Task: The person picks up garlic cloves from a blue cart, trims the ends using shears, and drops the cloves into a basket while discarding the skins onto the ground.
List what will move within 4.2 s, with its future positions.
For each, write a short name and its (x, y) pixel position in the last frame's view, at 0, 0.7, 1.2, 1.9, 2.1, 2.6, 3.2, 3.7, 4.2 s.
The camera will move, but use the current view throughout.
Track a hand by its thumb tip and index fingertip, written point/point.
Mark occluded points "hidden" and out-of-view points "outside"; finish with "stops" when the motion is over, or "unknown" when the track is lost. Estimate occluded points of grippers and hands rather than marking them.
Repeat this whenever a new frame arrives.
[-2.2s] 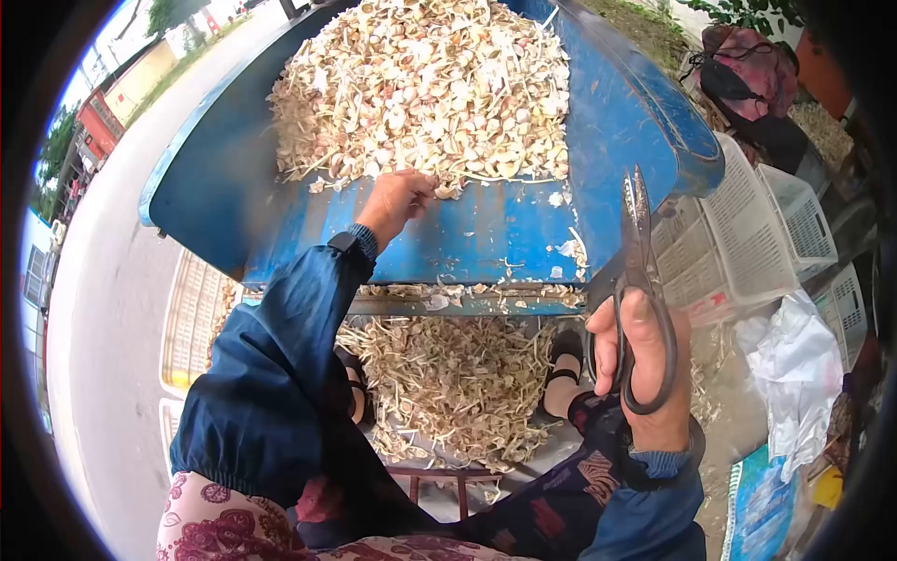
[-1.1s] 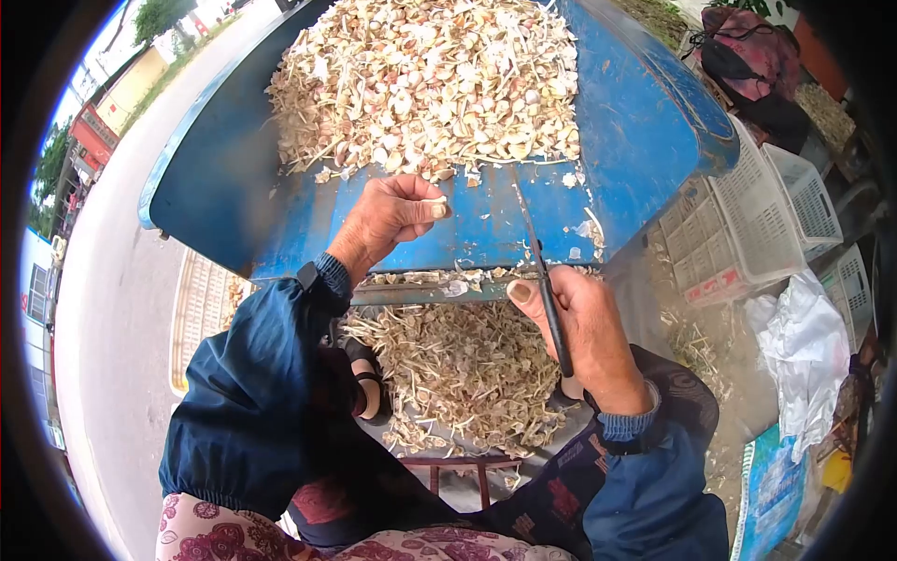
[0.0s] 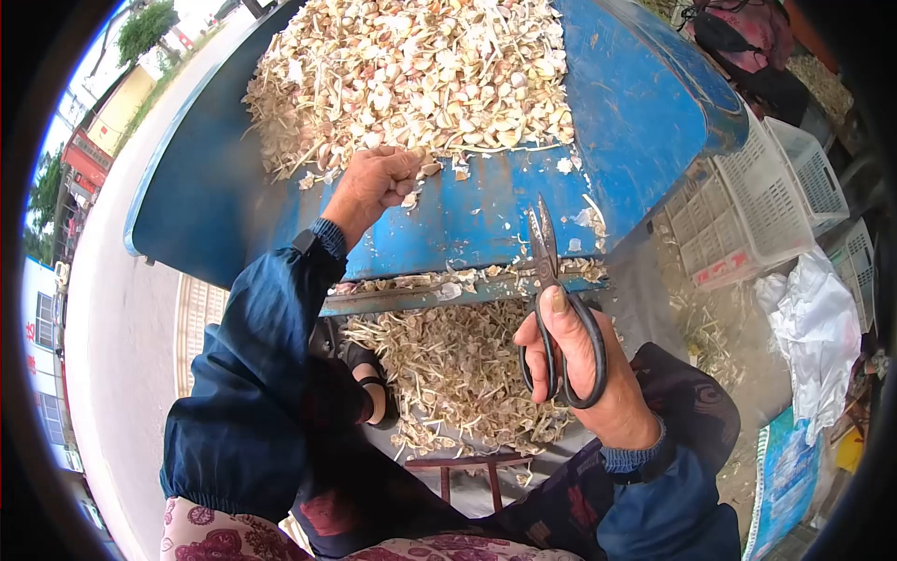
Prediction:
dark metal shears: (551, 285) (543, 297) (512, 305) (560, 284) (557, 280) (565, 281) (495, 289) (526, 293) (561, 279)
small garlic clove: hidden hidden (437, 208) (405, 226) hidden hidden hidden hidden hidden
small garlic clove: hidden hidden hidden hidden hidden hidden (429, 205) (447, 262) hidden
left hand: (415, 162)/(414, 167) (438, 200)/(430, 198) (435, 212)/(434, 212) (390, 201)/(396, 195) (379, 164)/(382, 161) (397, 173)/(398, 172) (417, 225)/(434, 205) (445, 274)/(452, 260) (404, 173)/(406, 166)
right hand: (555, 286)/(524, 344) (523, 330)/(555, 352) (490, 325)/(531, 335) (566, 274)/(530, 334) (564, 276)/(529, 337) (571, 278)/(540, 342) (484, 327)/(525, 314) (497, 305)/(520, 345) (558, 275)/(538, 334)

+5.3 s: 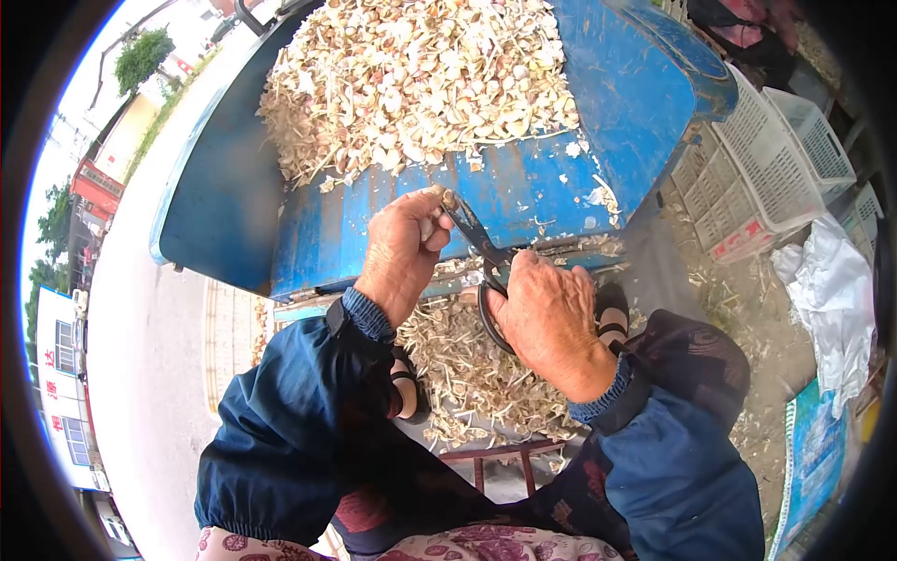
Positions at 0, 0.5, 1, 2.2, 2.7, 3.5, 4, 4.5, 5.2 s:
dark metal shears: (492, 261) (508, 267) (516, 256) (544, 252) (554, 247) (563, 251) (588, 252) (583, 248) (534, 256)
small garlic clove: (446, 199) (451, 202) (441, 222) hidden hidden hidden hidden hidden hidden
left hand: (434, 199)/(441, 198) (451, 210)/(453, 195) (430, 222)/(437, 205) (396, 213)/(399, 210) (407, 167)/(399, 168) (411, 155)/(409, 167) (432, 159)/(429, 164) (418, 148)/(413, 150) (472, 201)/(469, 198)
right hand: (487, 289)/(521, 280) (499, 293)/(533, 286) (489, 263)/(502, 299) (516, 273)/(539, 302) (526, 277)/(547, 296) (535, 285)/(560, 304) (558, 284)/(584, 305) (556, 283)/(587, 306) (511, 287)/(561, 285)

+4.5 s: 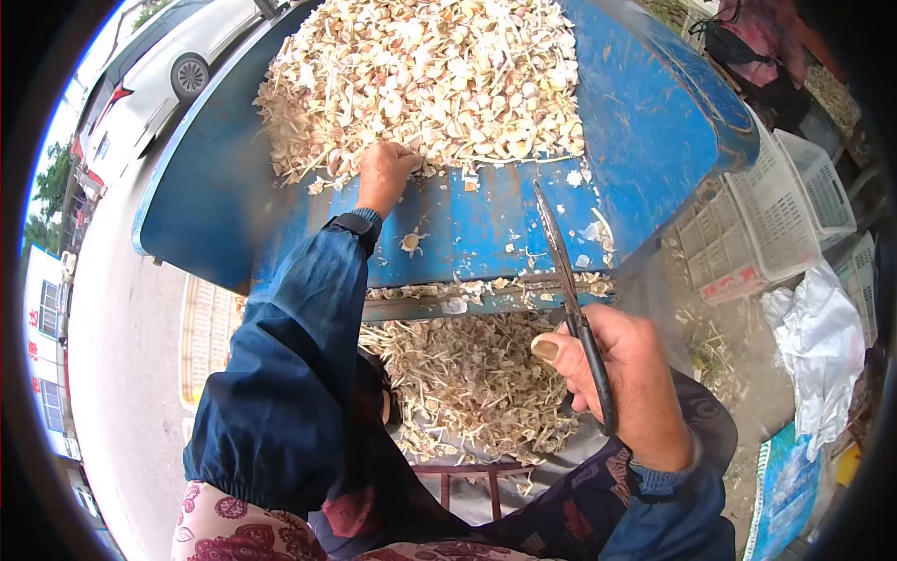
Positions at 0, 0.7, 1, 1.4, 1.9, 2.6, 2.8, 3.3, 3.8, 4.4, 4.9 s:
dark metal shears: (573, 306) (520, 302) (510, 308) (568, 304) (565, 285) (555, 289) (559, 295) (552, 301) (545, 307) (509, 306) (512, 317)
small garlic clove: hidden hidden hidden hidden hidden hidden hidden hidden (435, 174) (458, 234) (457, 256)
left hand: (414, 160)/(408, 161) (461, 236)/(458, 231) (469, 248)/(463, 246) (382, 208)/(397, 198) (394, 169)/(382, 177) (388, 157)/(382, 161) (403, 175)/(395, 175) (417, 162)/(415, 162) (436, 183)/(434, 174) (454, 249)/(459, 239) (455, 275)/(460, 263)
right hand: (539, 343)/(569, 366) (492, 333)/(544, 333) (482, 339)/(528, 337) (594, 276)/(540, 331) (576, 279)/(533, 337) (549, 292)/(531, 348) (553, 298)/(536, 352) unknown

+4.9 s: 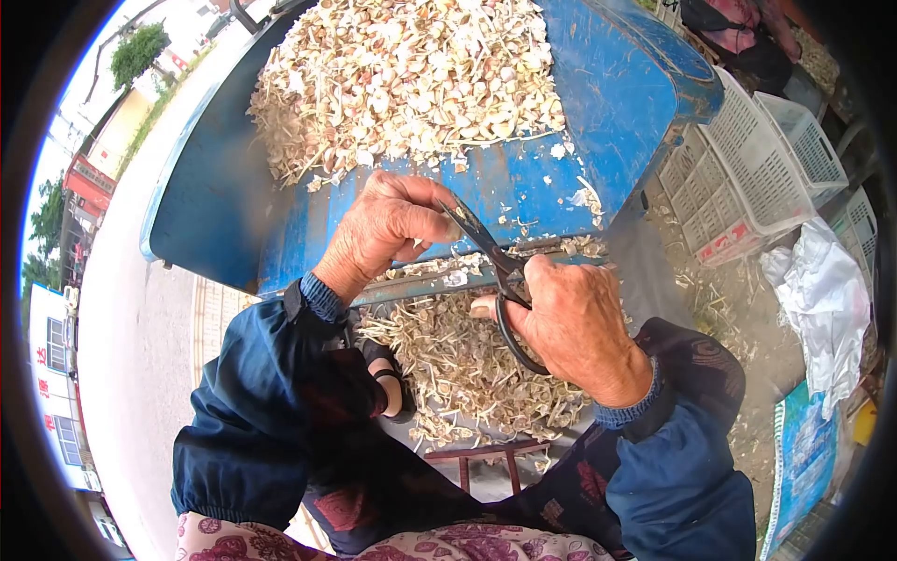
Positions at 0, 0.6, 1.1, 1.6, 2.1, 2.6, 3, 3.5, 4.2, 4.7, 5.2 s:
dark metal shears: (506, 269) (530, 247) (530, 226) (526, 228) (563, 244) (555, 248) (593, 236) (615, 238) (659, 235) (657, 232) (659, 227)
small garlic clove: (450, 217) (281, 259) hidden hidden hidden hidden hidden hidden hidden hidden hidden
left hand: (449, 233)/(453, 224) (287, 272)/(285, 263) (270, 239)/(273, 249) (411, 181)/(402, 143) (435, 116)/(417, 91) (471, 203)/(467, 154) (450, 132)/(441, 114) (479, 154)/(480, 131) (434, 152)/(447, 150) (462, 164)/(464, 163) (454, 122)/(460, 132)
right hand: (493, 305)/(536, 289) (492, 253)/(533, 290) (495, 241)/(536, 287) (490, 245)/(532, 281) (524, 268)/(566, 295) (521, 268)/(558, 296) (558, 263)/(599, 295) (585, 262)/(623, 295) (629, 249)/(643, 286) stops

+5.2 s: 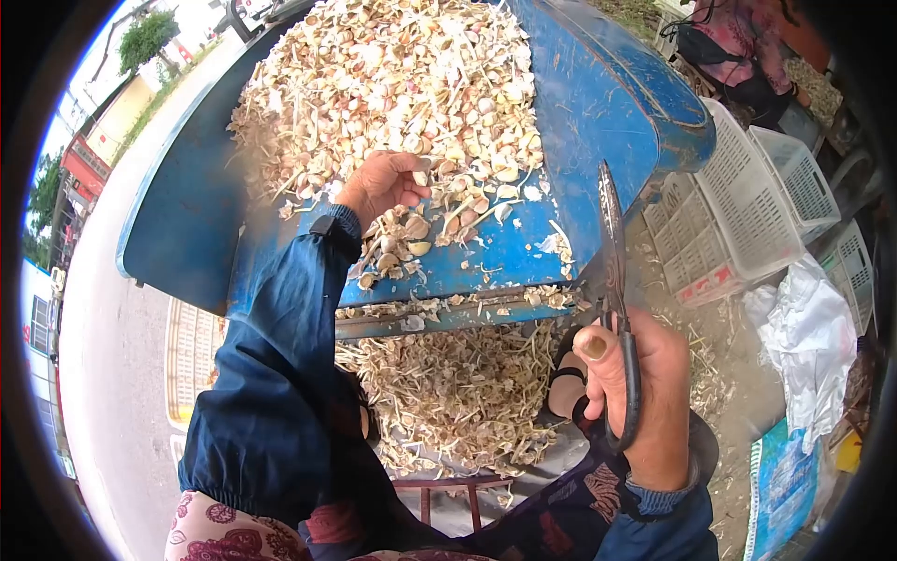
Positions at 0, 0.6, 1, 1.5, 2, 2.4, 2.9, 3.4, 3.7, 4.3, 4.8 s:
dark metal shears: (615, 309) (676, 324) (665, 328) (665, 346) (666, 338) (649, 331) (652, 328) (659, 338) (660, 332) (550, 336) (530, 357)
handful of pale garlic cloves: (419, 177) (451, 190) (479, 204) (467, 191) (455, 178) (447, 169) hidden hidden hidden (429, 273) (414, 312)
left hand: (421, 159)/(428, 169) (467, 176)/(446, 190) (484, 190)/(497, 194) (488, 284)/(495, 284) (462, 182)/(468, 178) (452, 153)/(461, 154) (460, 151)/(460, 145) (471, 166)/(473, 165) (480, 175)/(488, 173) (450, 257)/(451, 267) (442, 299)/(451, 308)
right hand: (577, 330)/(591, 363) (648, 346)/(639, 366) (627, 346)/(629, 363) (625, 363)/(634, 379) (623, 357)/(631, 374) (614, 354)/(638, 388) (607, 345)/(622, 368) (621, 357)/(626, 379) (624, 350)/(628, 375) (513, 379)/(572, 369) (494, 403)/(555, 382)

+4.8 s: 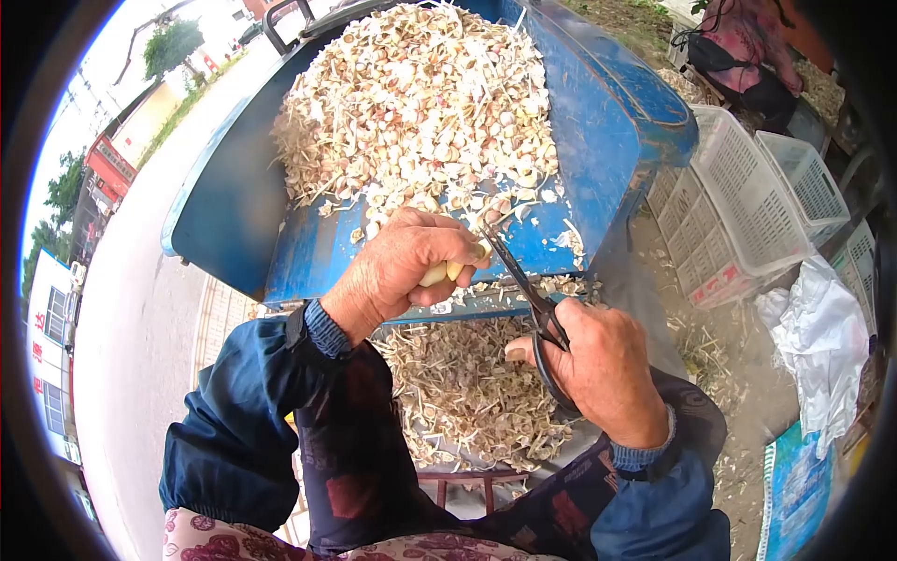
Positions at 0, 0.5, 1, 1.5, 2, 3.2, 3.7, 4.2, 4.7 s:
dark metal shears: (541, 311) (557, 310) (574, 311) (632, 271) (612, 260) (502, 318) (554, 287) (591, 281) (526, 294)
handful of pale garlic cloves: (448, 268) (422, 294) hidden hidden hidden hidden hidden hidden hidden
left hand: (471, 256)/(478, 266) (433, 290)/(438, 297) (198, 438)/(203, 447) (298, 290)/(304, 303) (455, 239)/(454, 232) (459, 263)/(459, 256) (435, 162)/(439, 161) (446, 170)/(441, 169) (467, 229)/(457, 211)
right hand: (512, 350)/(563, 337) (538, 338)/(560, 358) (543, 330)/(570, 340) (612, 267)/(601, 303) (593, 262)/(590, 305) (478, 341)/(522, 341) (533, 292)/(548, 341) (565, 287)/(589, 338) (498, 323)/(547, 324)

